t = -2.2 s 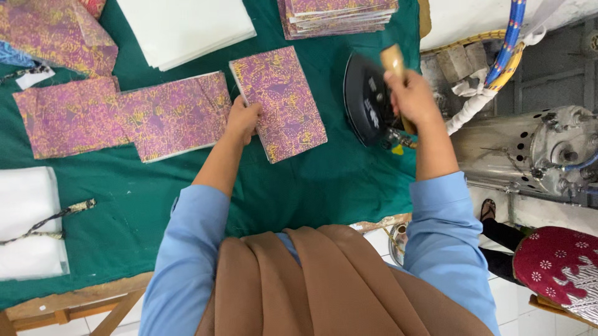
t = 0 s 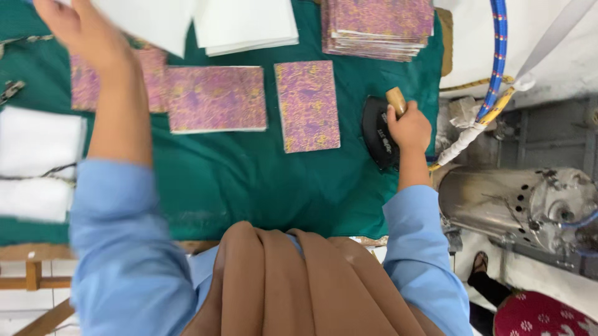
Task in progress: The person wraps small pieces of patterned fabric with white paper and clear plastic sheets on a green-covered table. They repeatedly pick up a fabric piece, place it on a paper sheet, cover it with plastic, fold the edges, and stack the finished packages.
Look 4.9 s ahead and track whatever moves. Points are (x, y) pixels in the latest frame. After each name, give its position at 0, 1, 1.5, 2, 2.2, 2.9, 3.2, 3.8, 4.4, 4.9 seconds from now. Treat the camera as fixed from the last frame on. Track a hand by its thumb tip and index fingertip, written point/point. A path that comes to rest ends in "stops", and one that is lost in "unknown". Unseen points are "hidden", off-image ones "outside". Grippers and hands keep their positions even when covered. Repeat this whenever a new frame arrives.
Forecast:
black steam iron with wooden handle: (385, 131) (373, 158) stops
white paper sheet: hidden (196, 197) (215, 197) stops
clear plastic sheet: hidden hidden hidden hidden hidden hidden hidden hidden (81, 202) (112, 206)
right hand: (391, 107)/(407, 107) (243, 182)/(243, 159) (225, 206)/(211, 193) (225, 208)/(212, 193) (224, 206)/(212, 193) (112, 254)/(92, 247) (97, 238)/(96, 236) (116, 211)/(120, 206) (102, 216)/(107, 213) (117, 193)/(117, 193)

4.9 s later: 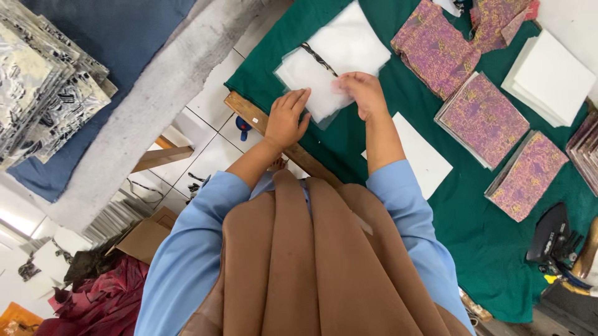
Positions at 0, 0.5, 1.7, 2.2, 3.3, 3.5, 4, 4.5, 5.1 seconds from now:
white paper sheet: (417, 157) (417, 157) (417, 157) (417, 157) (403, 109) (403, 107) (411, 105) stops
clear plastic sheet: (329, 82) (346, 98) (387, 146) (392, 154) (406, 109) (406, 107) (415, 104) stops
left hand: (308, 116)/(310, 89) (335, 122)/(334, 99) (384, 151)/(390, 158) (383, 135)/(389, 145) (375, 93)/(379, 63) (376, 88)/(380, 68) (383, 88)/(388, 70) (396, 113)/(407, 84) (377, 85)/(386, 62)
right hand: (345, 77)/(342, 77) (349, 88)/(353, 86) (378, 169)/(384, 154) (421, 158)/(395, 144) (430, 129)/(426, 132) (429, 127)/(429, 131) (436, 133)/(449, 129) (408, 120)/(437, 107) (446, 137)/(461, 128)

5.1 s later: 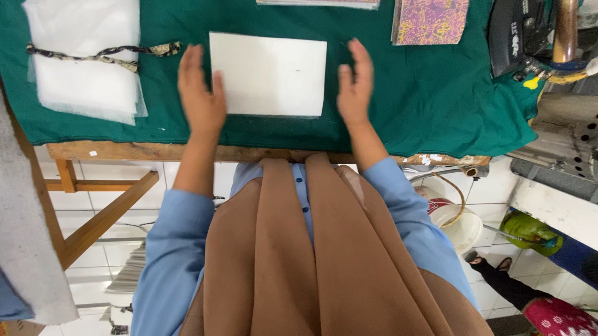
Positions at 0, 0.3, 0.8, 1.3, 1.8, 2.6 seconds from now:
white paper sheet: (267, 75) (266, 74) (273, 73) (285, 76) stops
clear plastic sheet: (267, 77) (266, 76) (272, 76) (284, 78) stops
left hand: (223, 76)/(206, 48) (222, 89)/(207, 71) (234, 92)/(215, 71) (226, 85)/(207, 66) (208, 78)/(202, 70) (211, 78)/(204, 72)
right hand: (337, 68)/(344, 46) (322, 87)/(327, 84) (322, 79)/(337, 58) (342, 34)/(351, 8) outside outside

